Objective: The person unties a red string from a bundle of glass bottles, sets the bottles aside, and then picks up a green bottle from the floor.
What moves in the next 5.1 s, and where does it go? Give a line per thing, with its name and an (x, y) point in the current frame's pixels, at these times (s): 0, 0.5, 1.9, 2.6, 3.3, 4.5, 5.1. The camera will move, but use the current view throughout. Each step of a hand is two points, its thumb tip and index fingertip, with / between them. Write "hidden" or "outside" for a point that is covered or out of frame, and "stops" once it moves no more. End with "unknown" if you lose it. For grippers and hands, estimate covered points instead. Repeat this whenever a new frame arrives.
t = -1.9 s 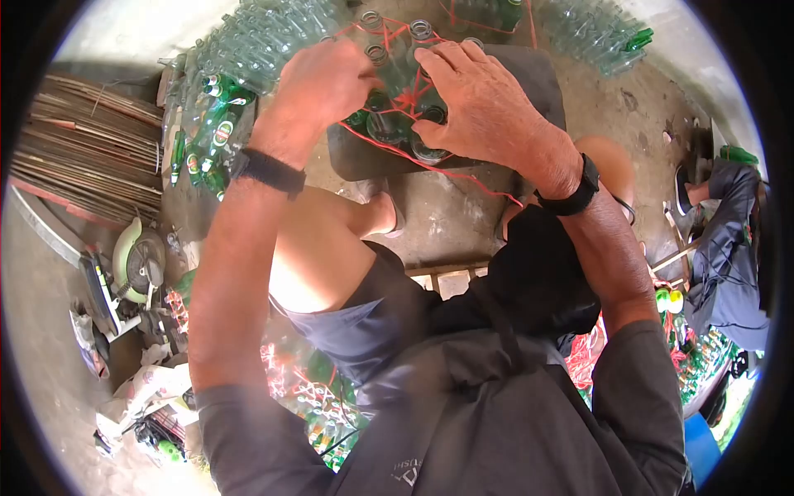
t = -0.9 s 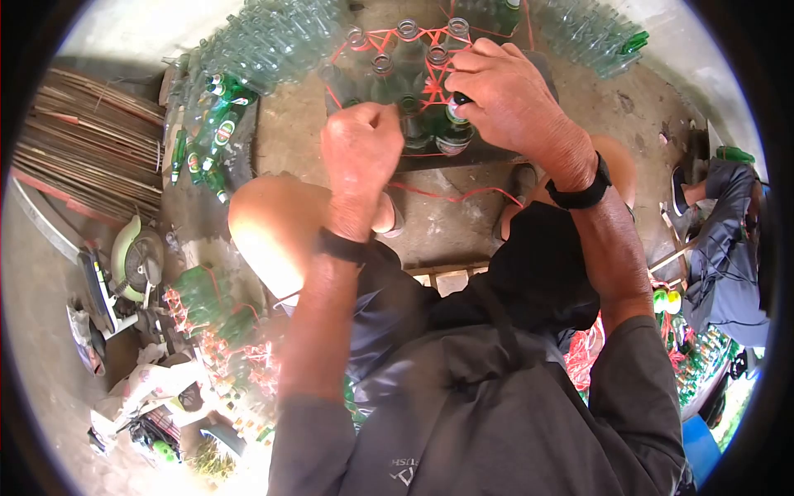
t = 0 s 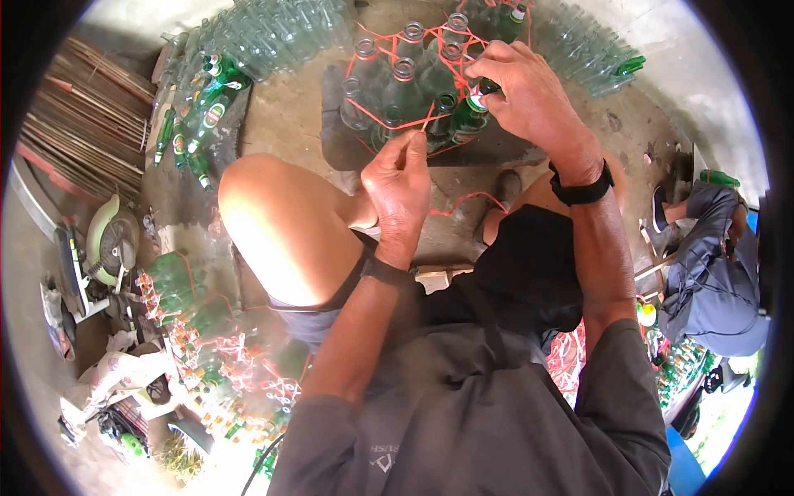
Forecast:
left hand: (419, 136)/(420, 132) (417, 122)/(420, 135) (417, 124)/(425, 153) (419, 125)/(425, 159) (426, 121)/(436, 146) (426, 122)/(442, 134) (427, 138)/(440, 144)
right hand: (494, 93)/(476, 75) (446, 98)/(425, 104) (440, 111)/(430, 110) (435, 70)/(434, 70) (428, 47)/(437, 41) (396, 48)/(394, 49) (406, 44)/(396, 54)

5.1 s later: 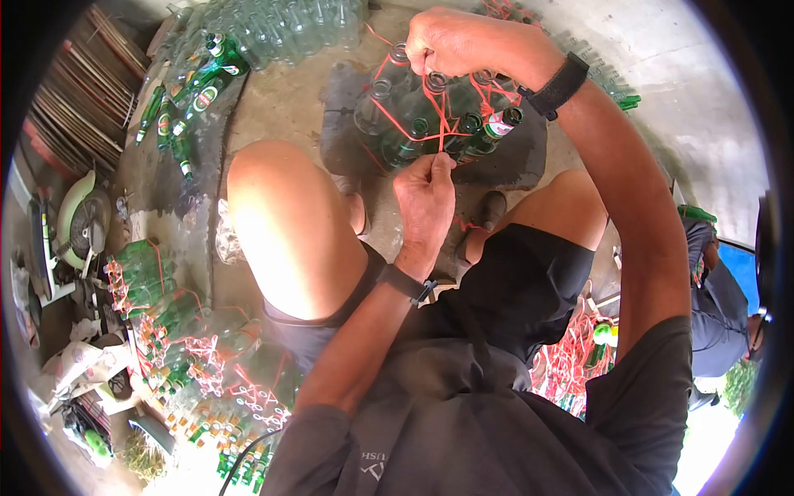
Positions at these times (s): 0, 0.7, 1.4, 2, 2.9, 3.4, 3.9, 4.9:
red plastic string: (442, 131) (435, 134) (427, 136) (433, 134) (430, 124) (427, 122) (450, 107) (410, 130)
bundle of glass bottles: (432, 103) (432, 103) (438, 102) (444, 101) (449, 103) (439, 107) (444, 104) (436, 97)
left hand: (442, 155)/(452, 163) (434, 165)/(445, 174) (420, 166)/(429, 180) (422, 147)/(406, 163) (400, 103)/(397, 107) (393, 116)/(390, 114) (426, 134)/(424, 131) (407, 135)/(403, 138)
right hand: (438, 58)/(425, 66) (456, 129)/(442, 76) (456, 128)/(463, 105) (457, 127)/(464, 110) (456, 129)/(465, 113) (456, 126)/(464, 109) (480, 118)/(487, 104) (432, 124)/(423, 128)

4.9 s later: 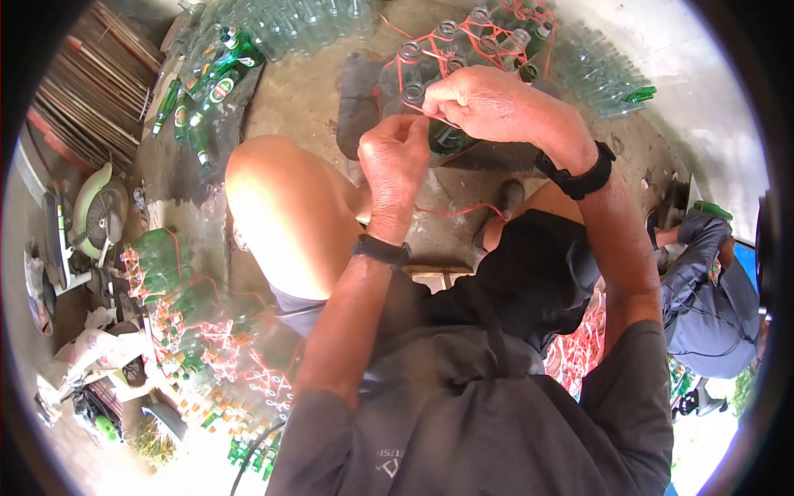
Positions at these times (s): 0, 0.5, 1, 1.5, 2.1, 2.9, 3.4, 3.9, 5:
red plastic string: (424, 113) (420, 111) (431, 109) (431, 107) (433, 107) (442, 107) (442, 105) (447, 104) (431, 112)
left hand: (421, 117)/(418, 121) (424, 114)/(422, 133) (428, 112)/(425, 137) (426, 112)/(424, 135) (430, 114)/(427, 132) (434, 108)/(433, 126) (428, 115)/(427, 123) (434, 112)/(435, 119) (407, 135)/(410, 142)
right hand: (445, 106)/(437, 110) (449, 104)/(432, 116) (448, 110)/(454, 103) (457, 99)/(460, 96) (458, 96)/(463, 88) (460, 85)/(471, 75) (467, 83)/(482, 71) (477, 59)/(500, 53) (463, 54)/(453, 59)

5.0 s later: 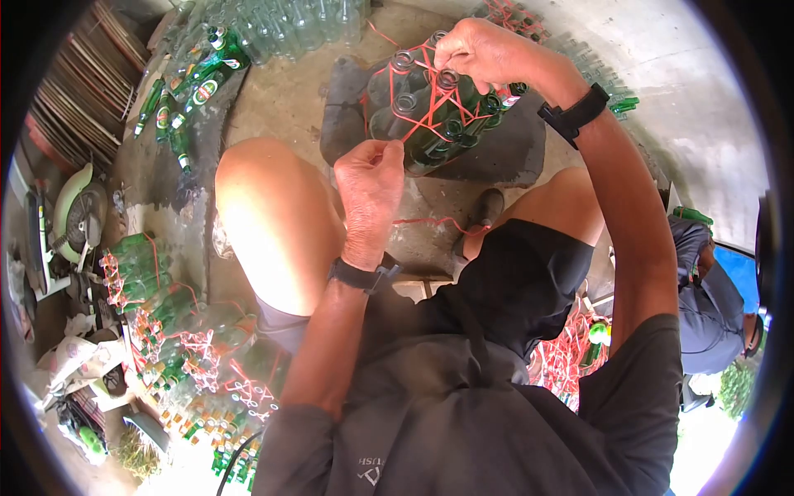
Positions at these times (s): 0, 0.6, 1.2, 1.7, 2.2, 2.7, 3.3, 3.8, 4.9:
left hand: (394, 145)/(397, 152) (386, 154)/(387, 162) (379, 152)/(377, 156) (394, 140)/(389, 139) (421, 66)/(415, 67) (399, 77)/(389, 74) (381, 103)/(372, 103) (424, 142)/(422, 142) (430, 118)/(421, 132)
right hand: (454, 65)/(443, 69) (442, 107)/(451, 68) (441, 125)/(450, 68) (447, 122)/(453, 71) (445, 127)/(454, 84) (447, 125)/(456, 83) (448, 122)/(454, 67) (483, 108)/(455, 70) (478, 125)/(441, 123)

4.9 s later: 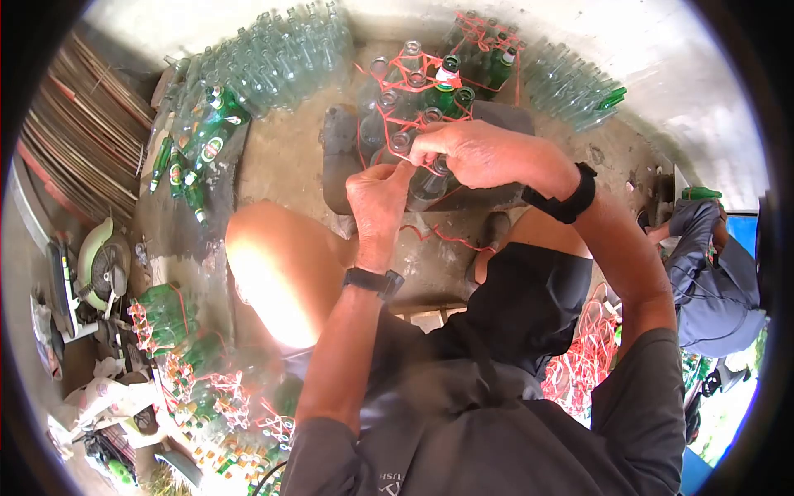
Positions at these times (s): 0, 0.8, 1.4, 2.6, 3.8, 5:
red plastic string: (409, 159) (416, 156) (423, 159) (429, 152) (424, 150) (419, 159)
left hand: (412, 160)/(408, 174) (409, 164)/(409, 182) (416, 165)/(414, 184) (419, 160)/(421, 167) (416, 161)/(425, 168) (403, 175)/(409, 175)
right hand: (457, 160)/(423, 164) (443, 138)/(438, 141) (436, 147)/(446, 137) (450, 112)/(455, 106) (428, 99)/(426, 101) (432, 162)/(438, 121)

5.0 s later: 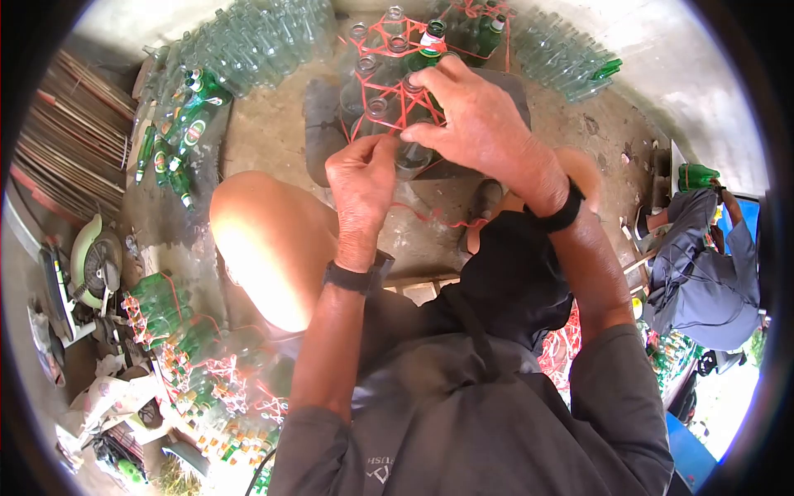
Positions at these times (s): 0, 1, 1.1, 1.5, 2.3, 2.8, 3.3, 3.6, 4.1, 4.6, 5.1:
red plastic string: (402, 124) (394, 134) (395, 135) (400, 127) (420, 120) (440, 115) (447, 98) (452, 119) (481, 99) (488, 83) (452, 102)
left hand: (385, 142)/(392, 142) (374, 164)/(379, 164) (379, 174)/(384, 176) (358, 138)/(351, 100) (407, 131)/(401, 100) (428, 123)/(417, 94) (431, 132)/(442, 112) (442, 129)/(445, 120) (444, 114)/(441, 115) (443, 114)/(438, 111) (442, 112)/(440, 106)
right hand: (415, 126)/(420, 83) (375, 156)/(393, 168) (377, 154)/(387, 164) (391, 157)/(386, 163) (415, 153)/(425, 158) (442, 140)/(450, 148) (444, 132)/(453, 138) (464, 122)/(483, 131) (562, 91)/(569, 92) (595, 51)/(599, 51) (477, 99)/(477, 97)

